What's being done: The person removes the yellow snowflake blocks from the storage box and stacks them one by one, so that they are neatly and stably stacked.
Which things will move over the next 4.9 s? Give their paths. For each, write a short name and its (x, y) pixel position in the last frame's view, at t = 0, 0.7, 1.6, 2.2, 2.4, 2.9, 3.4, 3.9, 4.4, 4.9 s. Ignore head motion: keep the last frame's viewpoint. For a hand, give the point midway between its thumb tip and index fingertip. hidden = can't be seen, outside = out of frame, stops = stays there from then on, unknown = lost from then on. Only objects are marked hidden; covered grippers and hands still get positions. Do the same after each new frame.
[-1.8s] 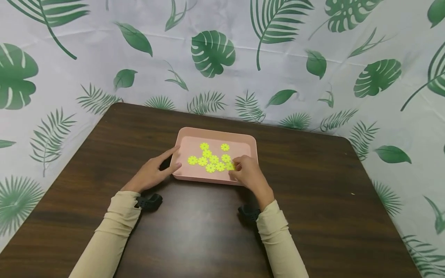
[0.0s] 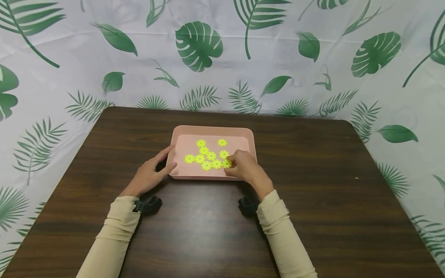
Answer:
yellow snowflake block: (227, 164) (274, 153) (281, 167) (281, 167) (281, 167) (281, 167) (281, 167) (281, 167) hidden hidden
yellow snowflake block: (224, 154) (224, 154) (224, 154) (224, 154) (224, 155) (224, 154) (243, 147) (285, 163) (282, 165) (281, 165)
right hand: (230, 170) (274, 155) (272, 149) (227, 158) (225, 155) (224, 155) (244, 149) (287, 164) (284, 166) (276, 155)

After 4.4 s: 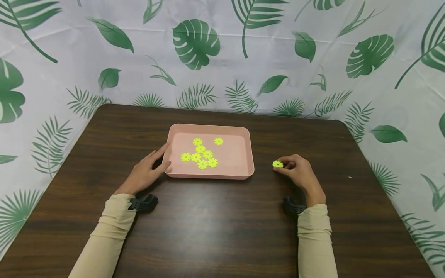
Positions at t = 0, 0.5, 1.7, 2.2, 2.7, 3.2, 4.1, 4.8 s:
yellow snowflake block: (208, 154) (208, 154) (208, 154) (205, 152) (211, 148) (242, 142) (279, 160) (277, 161)
right hand: (279, 165) (271, 153) (206, 154) (205, 154) (212, 151) (243, 143) (281, 160) (280, 162)

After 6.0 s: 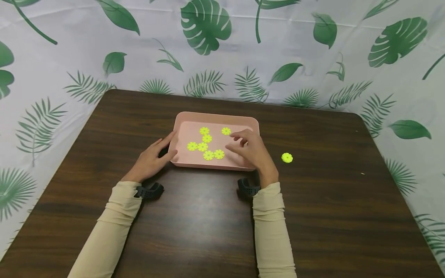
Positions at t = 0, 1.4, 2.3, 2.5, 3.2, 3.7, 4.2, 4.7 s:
yellow snowflake block: (219, 154) (218, 154) (251, 141) (274, 142) (290, 155) stops
right hand: (231, 143) (219, 156) (252, 143) (274, 144) (291, 156) (291, 157) (292, 155) (280, 141)

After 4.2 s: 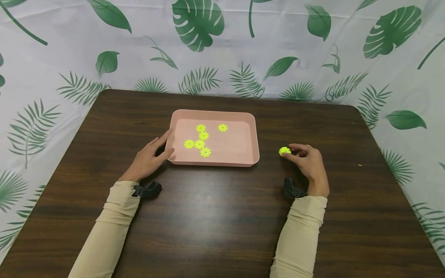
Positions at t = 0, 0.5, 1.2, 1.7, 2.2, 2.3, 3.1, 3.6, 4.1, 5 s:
yellow snowflake block: (222, 127) (222, 127) (222, 127) (221, 129) (222, 130) (222, 131) (223, 132) (227, 128) (280, 130) (289, 148)
right hand: (289, 150) (277, 137) (226, 129) (222, 132) (222, 131) (222, 132) (223, 133) (228, 131) (280, 131) (291, 149)

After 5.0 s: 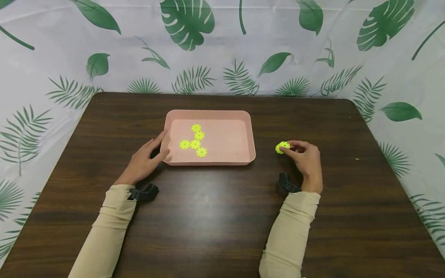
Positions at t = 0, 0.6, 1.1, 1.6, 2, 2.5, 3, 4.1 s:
right hand: (286, 146) (285, 146) (285, 146) (284, 148) (285, 144) (239, 125) (200, 153) (200, 152)

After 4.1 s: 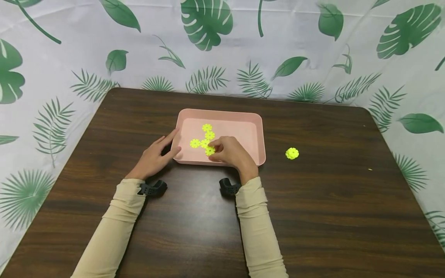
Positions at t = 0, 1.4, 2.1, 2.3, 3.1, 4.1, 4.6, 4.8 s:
yellow snowflake block: (210, 151) (293, 145) (294, 151) stops
right hand: (210, 152) (293, 145) (296, 151) (296, 151) (295, 151) (226, 126) (205, 143) (205, 143)

